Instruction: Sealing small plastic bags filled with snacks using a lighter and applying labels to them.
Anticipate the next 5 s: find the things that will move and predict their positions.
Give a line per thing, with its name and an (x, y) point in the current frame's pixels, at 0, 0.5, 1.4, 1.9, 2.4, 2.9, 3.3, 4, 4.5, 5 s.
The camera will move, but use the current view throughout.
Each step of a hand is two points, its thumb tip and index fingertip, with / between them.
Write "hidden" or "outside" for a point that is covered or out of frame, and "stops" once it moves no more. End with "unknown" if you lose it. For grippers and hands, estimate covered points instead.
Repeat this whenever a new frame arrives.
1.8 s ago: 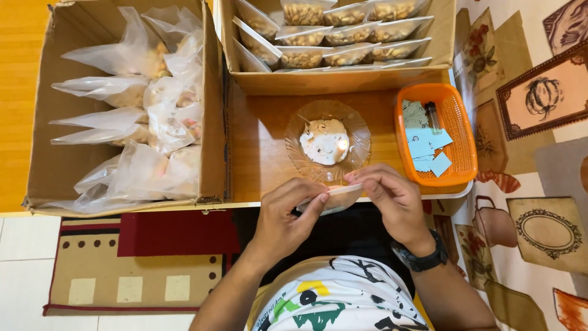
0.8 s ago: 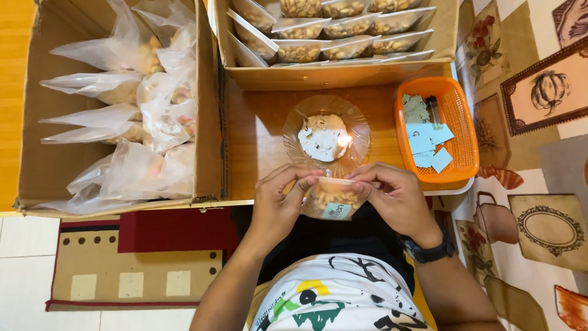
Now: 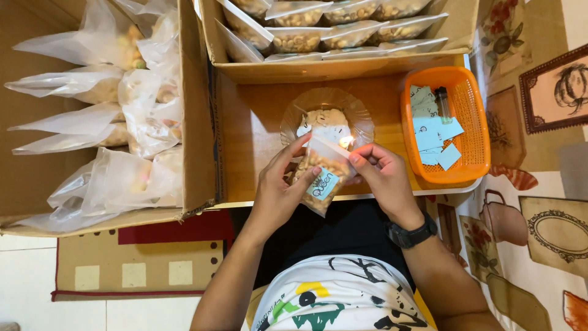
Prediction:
small clear bag of nuts with a blue label: (323, 175) (328, 172) (335, 178) (340, 182) (346, 186) (348, 198) (335, 207) (333, 221) (333, 217) (333, 214)
left hand: (317, 170)/(308, 134) (322, 165)/(313, 130) (333, 170)/(325, 136) (339, 174)/(332, 138) (346, 179)/(341, 143) (351, 204)/(350, 167) (349, 218)/(344, 190) (332, 212)/(317, 182) (333, 219)/(329, 181) (316, 198)/(332, 191)
right hand: (351, 154)/(349, 160) (355, 152)/(352, 156) (364, 160)/(359, 163) (371, 163)/(366, 166) (376, 169)/(370, 171) (364, 182)/(364, 175) (344, 207)/(340, 203) (339, 214)/(335, 214) (339, 211)/(335, 210) (359, 197)/(359, 196)

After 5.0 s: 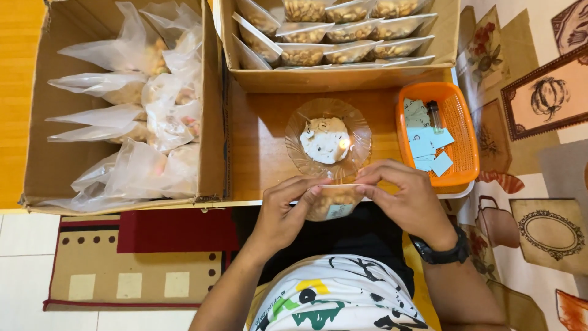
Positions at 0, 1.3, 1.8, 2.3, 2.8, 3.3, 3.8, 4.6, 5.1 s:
small clear bag of nuts with a blue label: (334, 201) (358, 170) (356, 168) (353, 170) (352, 173) (350, 176) (349, 179) (349, 188) (348, 199)
left hand: (319, 185)/(333, 179) (331, 163)/(335, 167) (327, 163)/(332, 169) (324, 168)/(330, 171) (322, 172)/(328, 176) (319, 179)/(325, 182) (317, 183)/(324, 185) (329, 182)/(333, 180) (340, 196)/(346, 195)
right hand: (358, 188)/(358, 187) (368, 138)/(366, 141) (364, 134)/(364, 138) (360, 135)/(359, 138) (359, 137)/(356, 141) (353, 140)/(351, 143) (349, 142)/(348, 145) (343, 157)/(343, 159) (341, 183)/(343, 183)

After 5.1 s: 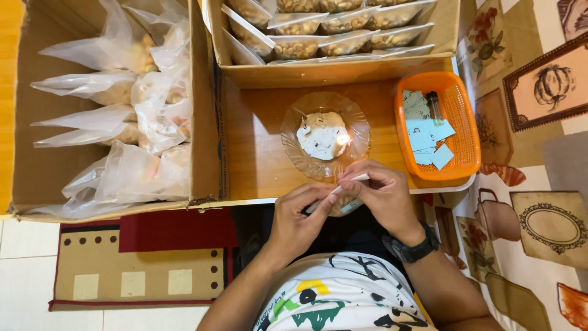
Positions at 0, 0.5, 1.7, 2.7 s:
small clear bag of nuts with a blue label: (345, 199) (345, 200) (335, 198) (316, 177)
left hand: (337, 196)/(343, 195) (333, 195)/(341, 199) (323, 196)/(329, 199) (316, 171)/(299, 136)
right hand: (337, 183)/(340, 182) (353, 173)/(349, 175) (357, 180)/(346, 185) (346, 158)/(346, 163)

